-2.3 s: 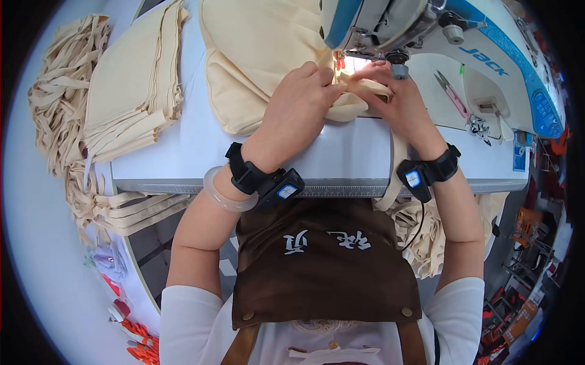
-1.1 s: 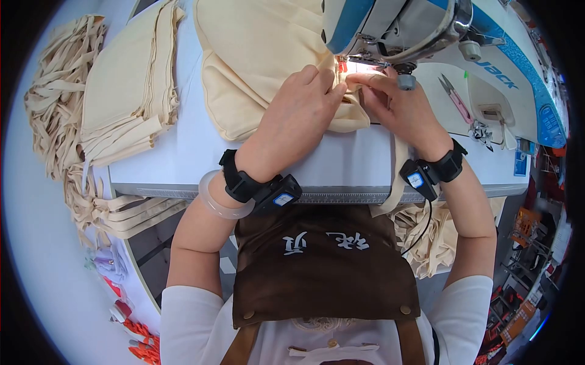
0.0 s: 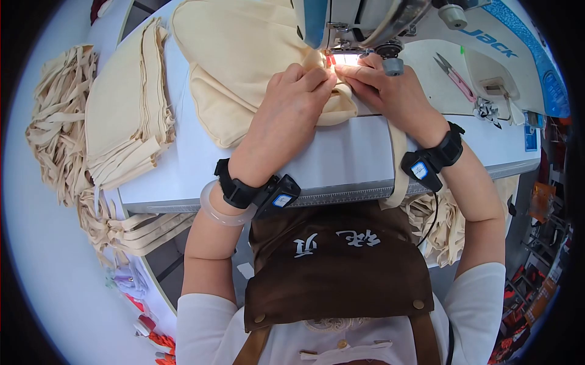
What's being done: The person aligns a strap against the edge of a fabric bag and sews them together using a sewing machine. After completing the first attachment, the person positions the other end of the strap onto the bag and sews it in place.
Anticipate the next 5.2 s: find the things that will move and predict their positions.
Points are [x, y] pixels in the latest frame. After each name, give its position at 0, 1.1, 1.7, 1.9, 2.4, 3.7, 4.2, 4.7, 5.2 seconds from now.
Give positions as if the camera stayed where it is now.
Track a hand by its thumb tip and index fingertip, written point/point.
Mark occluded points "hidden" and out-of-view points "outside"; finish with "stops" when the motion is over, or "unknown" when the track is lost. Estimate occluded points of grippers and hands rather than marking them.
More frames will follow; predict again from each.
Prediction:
cream fabric strap: [399, 164] [399, 162] [397, 153] [396, 155] [394, 156] [393, 158] [395, 153] stops
left hand: [316, 104]/[331, 80] [302, 107]/[333, 78] [305, 105]/[334, 76] [307, 105]/[334, 75] [313, 103]/[330, 81] [311, 100]/[328, 81] [308, 115]/[346, 84] [307, 118]/[347, 85] [307, 112]/[342, 80]
right hand: [351, 84]/[343, 75] [351, 83]/[344, 74] [350, 78]/[345, 72] [346, 75]/[345, 71] [345, 66]/[366, 72] [346, 73]/[371, 67] [344, 73]/[368, 65] [344, 74]/[371, 66] [341, 64]/[360, 65]

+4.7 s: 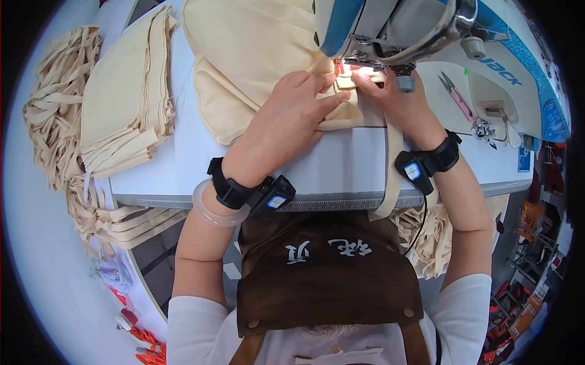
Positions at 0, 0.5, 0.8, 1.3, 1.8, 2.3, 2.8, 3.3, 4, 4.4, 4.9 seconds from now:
cream fabric bag: [250, 62] [251, 57] [249, 56] [246, 51] [244, 44] [242, 39] [260, 68] [252, 126] [251, 136] [238, 142] [252, 151]
cream fabric strap: [393, 164] [394, 165] [394, 168] [392, 167] [389, 167] [391, 181] [411, 128] [432, 73] [433, 129] stops
left hand: [311, 123]/[354, 95] [311, 118]/[349, 90] [312, 121]/[345, 91] [313, 113]/[339, 88] [315, 107]/[333, 85] [305, 76]/[320, 69] [255, 83]/[261, 89] [323, 195]/[329, 183] [338, 209]/[342, 205] [299, 193]/[316, 183] [330, 207]/[350, 191]
right hand: [351, 84]/[377, 78] [349, 74]/[367, 76] [350, 71]/[363, 72] [356, 76]/[366, 69] [363, 73]/[370, 72] [383, 143]/[422, 84] [447, 71]/[451, 70] [407, 130]/[419, 86] [357, 184]/[350, 174] [355, 185]/[349, 186] [360, 185]/[353, 157]

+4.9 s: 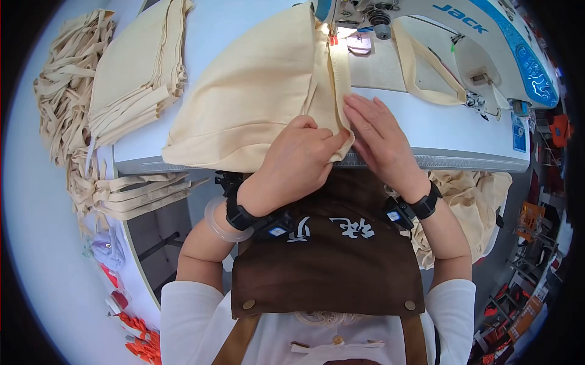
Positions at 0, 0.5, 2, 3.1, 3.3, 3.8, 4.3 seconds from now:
cream fabric bag: [256, 100] [259, 98] [257, 86] [249, 50] [246, 41] [260, 78] [266, 96]
left hand: [328, 157]/[346, 139] [326, 150]/[340, 138] [308, 139]/[330, 113] [323, 76]/[322, 68] [300, 85]/[307, 67] [328, 140]/[333, 133] [323, 152]/[320, 152]
right hand: [356, 139]/[347, 105] [356, 142]/[343, 113] [356, 142]/[344, 113] [353, 83]/[341, 64] [352, 81]/[340, 62] [331, 146]/[324, 128] [356, 155]/[345, 136]

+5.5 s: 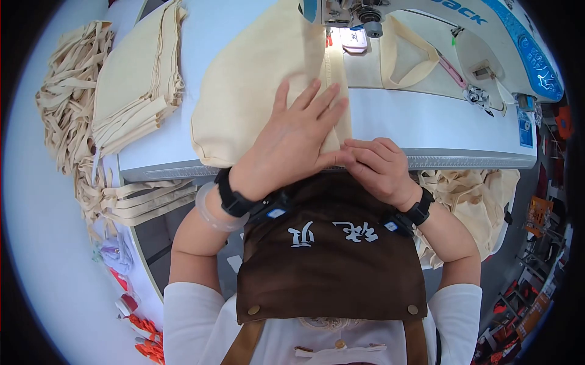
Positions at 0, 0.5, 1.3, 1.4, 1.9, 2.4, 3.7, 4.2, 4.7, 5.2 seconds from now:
cream fabric bag: [265, 87] [264, 79] [253, 42] [250, 35] [251, 57] [247, 56] [243, 36] [242, 32] [243, 28] [249, 22]
left hand: [344, 152]/[342, 97] [331, 160]/[340, 111] [326, 104]/[330, 68] [320, 91]/[318, 63] [318, 113]/[321, 109] [320, 111]/[331, 83] [320, 72]/[323, 57] [318, 68]/[320, 58] [318, 67]/[320, 58] [314, 68]/[319, 51]
right hand: [355, 167]/[346, 156] [354, 162]/[345, 148] [349, 104]/[346, 95] [348, 97]/[343, 88] [354, 108]/[340, 85] [355, 114]/[343, 90] [346, 74]/[342, 69] [344, 72]/[341, 66] [346, 70]/[342, 66] [350, 74]/[347, 65]

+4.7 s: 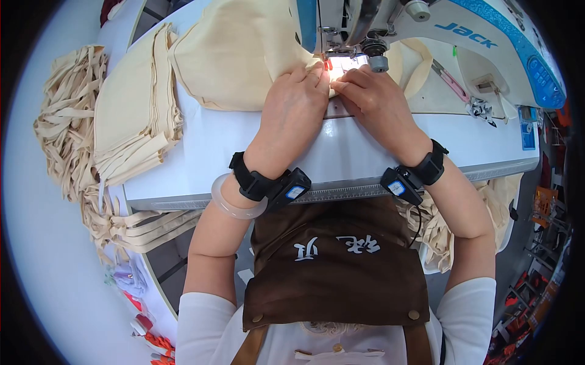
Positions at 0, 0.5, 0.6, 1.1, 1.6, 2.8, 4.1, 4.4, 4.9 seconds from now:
cream fabric bag: [238, 58] [242, 52] [242, 51] [200, 24] [111, 197] [293, 291] [305, 285] [296, 282] [257, 207]
cream fabric strap: [418, 78] [418, 78] [418, 78] [418, 78] [127, 107] [407, 192] [398, 165] hidden hidden
left hand: [318, 96]/[320, 85] [314, 96]/[319, 77] [313, 93]/[318, 75] [194, 41]/[195, 34] [85, 265]/[78, 244] [295, 274]/[283, 268] [328, 277]/[328, 264] [320, 272]/[320, 250] [228, 163]/[222, 148]
right hand: [347, 97]/[343, 93] [352, 103]/[348, 93] [356, 104]/[353, 95] [390, 110]/[387, 101] [392, 135]/[388, 122] [317, 283]/[301, 265] [410, 271]/[420, 235] [331, 270]/[336, 254] [351, 178]/[366, 182]

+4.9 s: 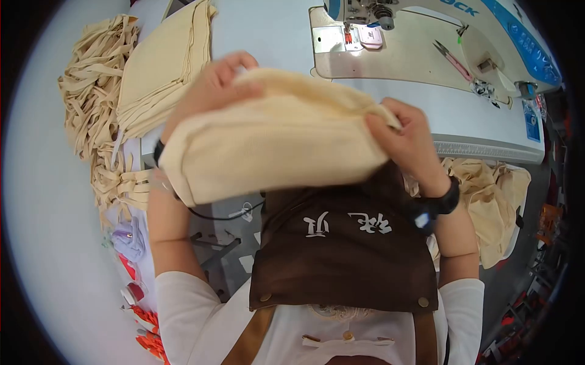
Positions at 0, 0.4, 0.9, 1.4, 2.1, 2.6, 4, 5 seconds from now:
cream fabric bag: [279, 137] [265, 116] [246, 120] [246, 109] [255, 119] [255, 119] [253, 121] [245, 87]
cream fabric strap: hidden hidden [410, 137] [392, 119] [363, 105] [358, 99] [364, 99] [367, 67]
left hand: [260, 90]/[256, 81] [101, 56]/[118, 22] [336, 132]/[340, 88] [328, 125]/[345, 94] [335, 110]/[347, 87] [343, 106]/[354, 84] [346, 107]/[351, 81] [344, 74]/[345, 48]
right hand: [367, 120]/[381, 128] [341, 90]/[354, 98] [362, 85]/[365, 93] [337, 84]/[346, 82] [350, 74]/[355, 68] [366, 111]/[362, 101] [369, 86]/[367, 78] [356, 60]/[366, 47]

